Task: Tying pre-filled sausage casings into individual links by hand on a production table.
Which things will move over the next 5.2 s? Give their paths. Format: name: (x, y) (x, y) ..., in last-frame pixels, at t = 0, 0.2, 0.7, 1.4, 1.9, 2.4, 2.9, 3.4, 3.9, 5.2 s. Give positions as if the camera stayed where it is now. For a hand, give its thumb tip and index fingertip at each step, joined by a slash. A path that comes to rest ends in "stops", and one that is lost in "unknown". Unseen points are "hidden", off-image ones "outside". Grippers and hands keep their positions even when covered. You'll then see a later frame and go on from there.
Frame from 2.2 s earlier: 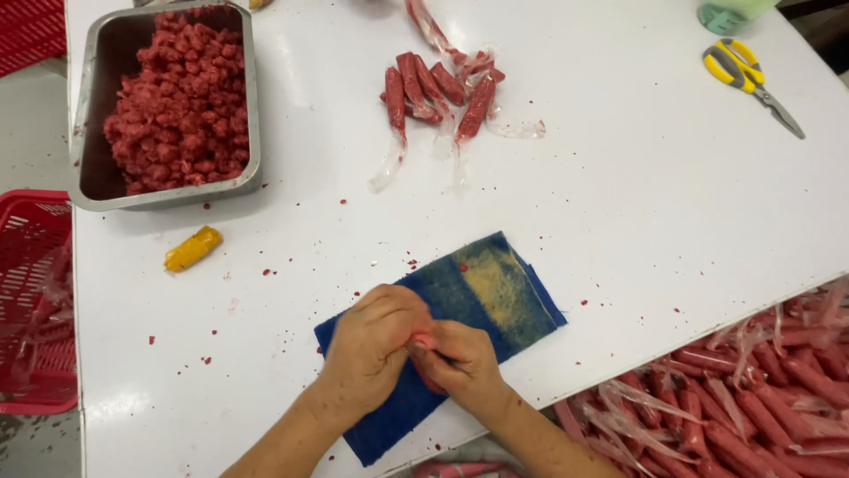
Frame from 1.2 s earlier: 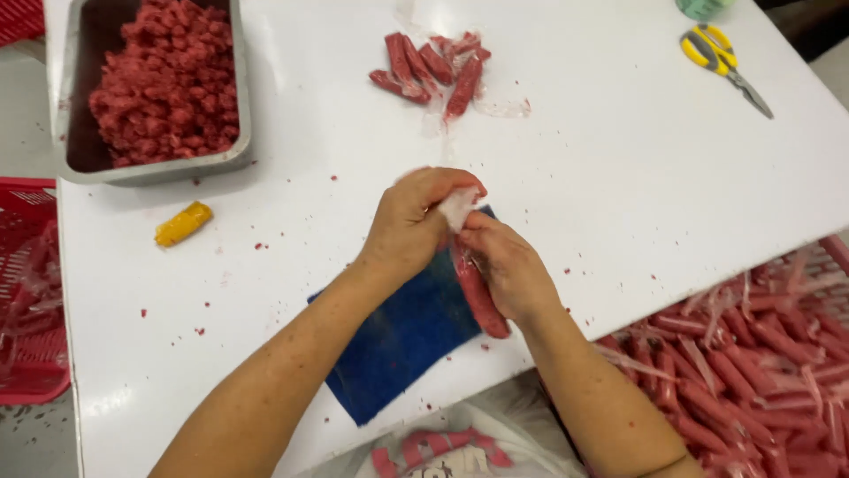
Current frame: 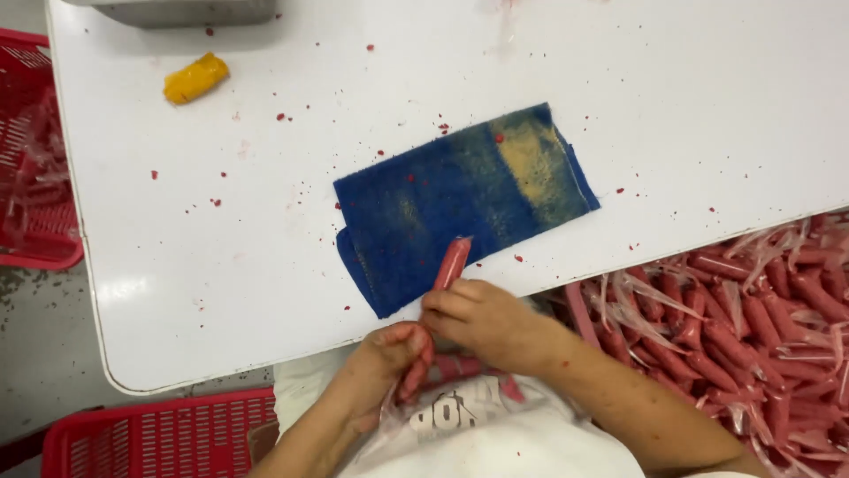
red sausage in clear casing: (450, 270) (449, 360) (411, 237) (421, 254) (450, 237) (454, 242) hidden hidden hidden hidden
red sausage in clear casing: outside outside outside outside outside outside outside (538, 179) (434, 291) (456, 239)
left hand: (433, 341)/(433, 368) (435, 385)/(430, 399) (466, 291)/(461, 303) (459, 273)/(433, 254) (438, 229)/(426, 223) (438, 267)/(436, 232) (491, 41)/(529, 40) (635, 16)/(620, 48) (455, 274)/(490, 297) (481, 266)/(449, 242)
right hand: (437, 338)/(429, 331) (493, 401)/(472, 403) (463, 264)/(463, 263) (446, 263)/(430, 255) (425, 247)/(458, 221) (424, 252)/(421, 252) (643, 344)/(629, 308) (581, 120)/(572, 106) (498, 270)/(489, 271) (467, 246)/(457, 252)

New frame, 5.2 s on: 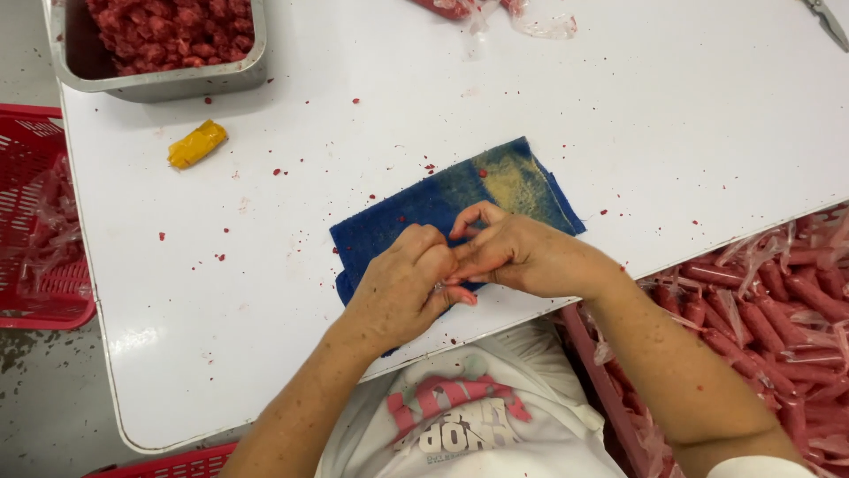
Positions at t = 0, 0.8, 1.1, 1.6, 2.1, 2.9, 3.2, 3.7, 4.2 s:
red sausage in clear casing: (454, 270) (526, 249) hidden hidden hidden hidden hidden hidden hidden
red sausage in clear casing: (512, 5) (512, 5) (512, 5) (513, 205) (514, 260) (476, 282) (477, 358) (450, 261) (454, 254)
left hand: (476, 300)/(444, 278) (533, 151)/(536, 152) (522, 37)/(552, 27) (609, 53)/(601, 62) (563, 238)/(542, 266) (456, 326)/(494, 347) (456, 374)/(445, 375) (452, 315)/(457, 320) (475, 334)/(445, 282)
right hand: (461, 281)/(452, 288) (558, 231)/(536, 235) (673, 324)/(670, 269) (563, 136)/(546, 113) (553, 269)/(539, 297) (462, 344)/(463, 347) (510, 399)/(503, 403) (476, 303)/(469, 313) (456, 292)/(454, 306)

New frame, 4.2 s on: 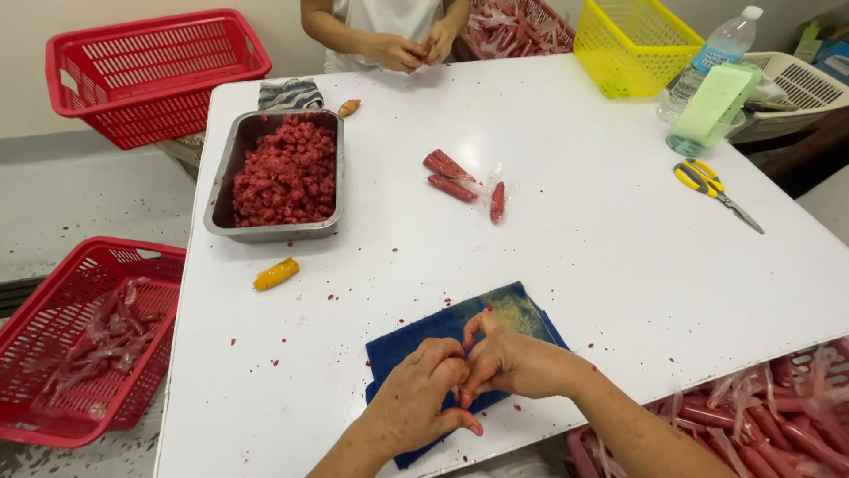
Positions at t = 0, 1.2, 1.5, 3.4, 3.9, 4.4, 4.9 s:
red sausage in clear casing: (464, 378) (443, 369) (445, 365) hidden hidden hidden hidden
red sausage in clear casing: (497, 202) (497, 202) (497, 202) (494, 407) (466, 400) (471, 396) (470, 381)
left hand: (483, 435)/(458, 390) (439, 379)/(437, 339) (453, 346)/(470, 346) (469, 439)/(468, 455) (500, 433)/(503, 451) (495, 448)/(470, 399) (494, 424)/(475, 397)
right hand: (467, 397)/(466, 410) (461, 367)/(443, 362) (465, 351)/(451, 365) (483, 441)/(478, 437) (492, 399)/(483, 399) (474, 413)/(471, 425) (471, 382)/(469, 380)

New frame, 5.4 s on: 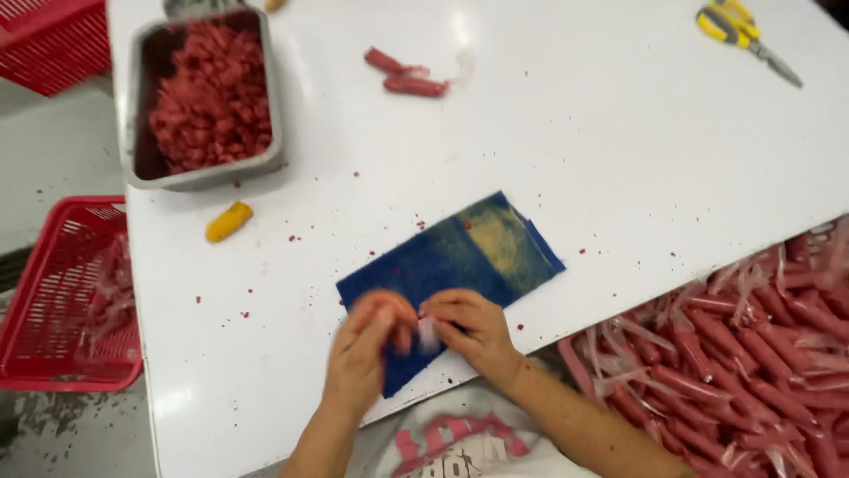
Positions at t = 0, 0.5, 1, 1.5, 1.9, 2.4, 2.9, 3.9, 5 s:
red sausage in clear casing: (422, 329) (488, 300) hidden hidden hidden hidden hidden hidden hidden
red sausage in clear casing: (414, 86) (414, 86) (414, 86) (512, 205) (534, 275) (501, 340) (515, 462) (469, 321) (468, 315)
left hand: (407, 328)/(407, 313) (473, 311)/(480, 253) (520, 113)/(516, 84) (530, 153)/(519, 157) (555, 220)/(560, 243) (474, 414)/(485, 422) (476, 416)/(466, 427) (475, 353)/(455, 310) (459, 307)/(448, 299)
right hand: (439, 327)/(428, 320) (499, 298)/(480, 303) (662, 337)/(644, 327) (534, 197)/(520, 184) (543, 280)/(533, 300) (480, 386)/(471, 385) (539, 465)/(532, 471) (468, 325)/(461, 328) (469, 311)/(507, 260)

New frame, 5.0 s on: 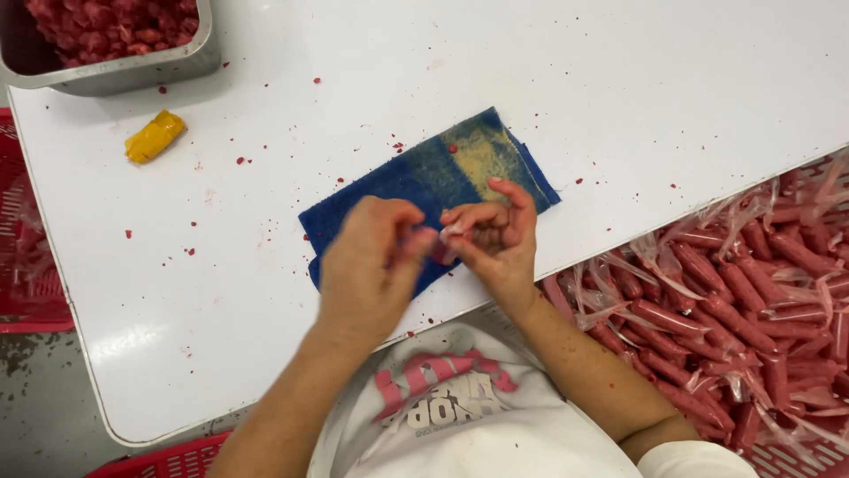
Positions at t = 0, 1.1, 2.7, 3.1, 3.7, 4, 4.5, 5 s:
red sausage in clear casing: (444, 244) (400, 277) hidden hidden hidden hidden hidden hidden
stained blue cloth: (424, 212) (424, 212) (424, 212) (424, 212) (419, 216) (411, 233) (401, 241) (411, 235)
left hand: (438, 239)/(424, 228) (459, 269)/(467, 281) (476, 229)/(484, 212) (524, 286)/(534, 267) (385, 295)/(377, 252) (364, 313)/(363, 266) (337, 296)/(328, 274) (453, 176)/(451, 167)
right hand: (447, 242)/(494, 182) (448, 288)/(428, 266) outside (641, 238)/(645, 259) (437, 224)/(419, 181) (428, 247)/(414, 203) (523, 193)/(515, 177) (542, 251)/(535, 240)

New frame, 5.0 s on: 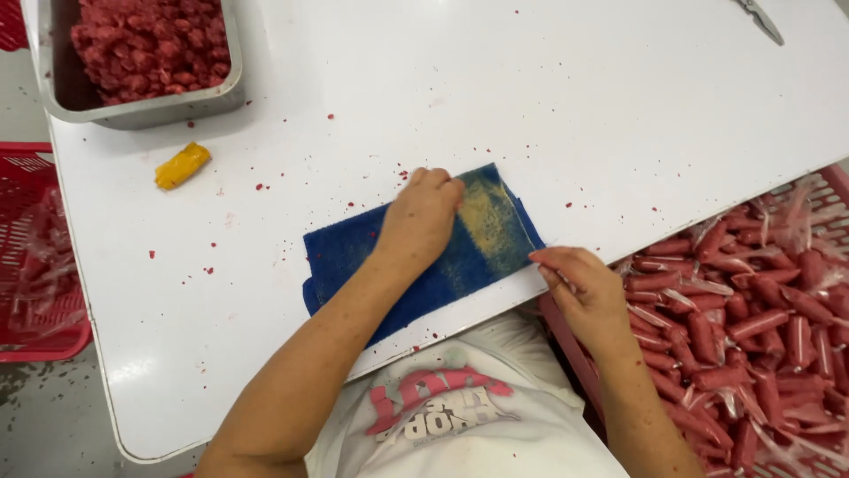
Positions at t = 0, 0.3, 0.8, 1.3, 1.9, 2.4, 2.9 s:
stained blue cloth: (422, 255) (422, 255) (422, 255) (422, 255) (424, 257) (435, 255) (588, 181)
left hand: (456, 203)/(454, 195) (425, 200)/(448, 195) (223, 18)/(225, 12) (326, 162)/(336, 165) (328, 171)/(328, 140) (442, 297)/(455, 221) (533, 296)/(534, 233)
right hand: (540, 268)/(533, 258) (544, 287)/(530, 275) (527, 273)/(511, 264) (527, 272)/(514, 268) (522, 245)/(521, 224) (480, 243)/(484, 199) (687, 111)/(693, 66)

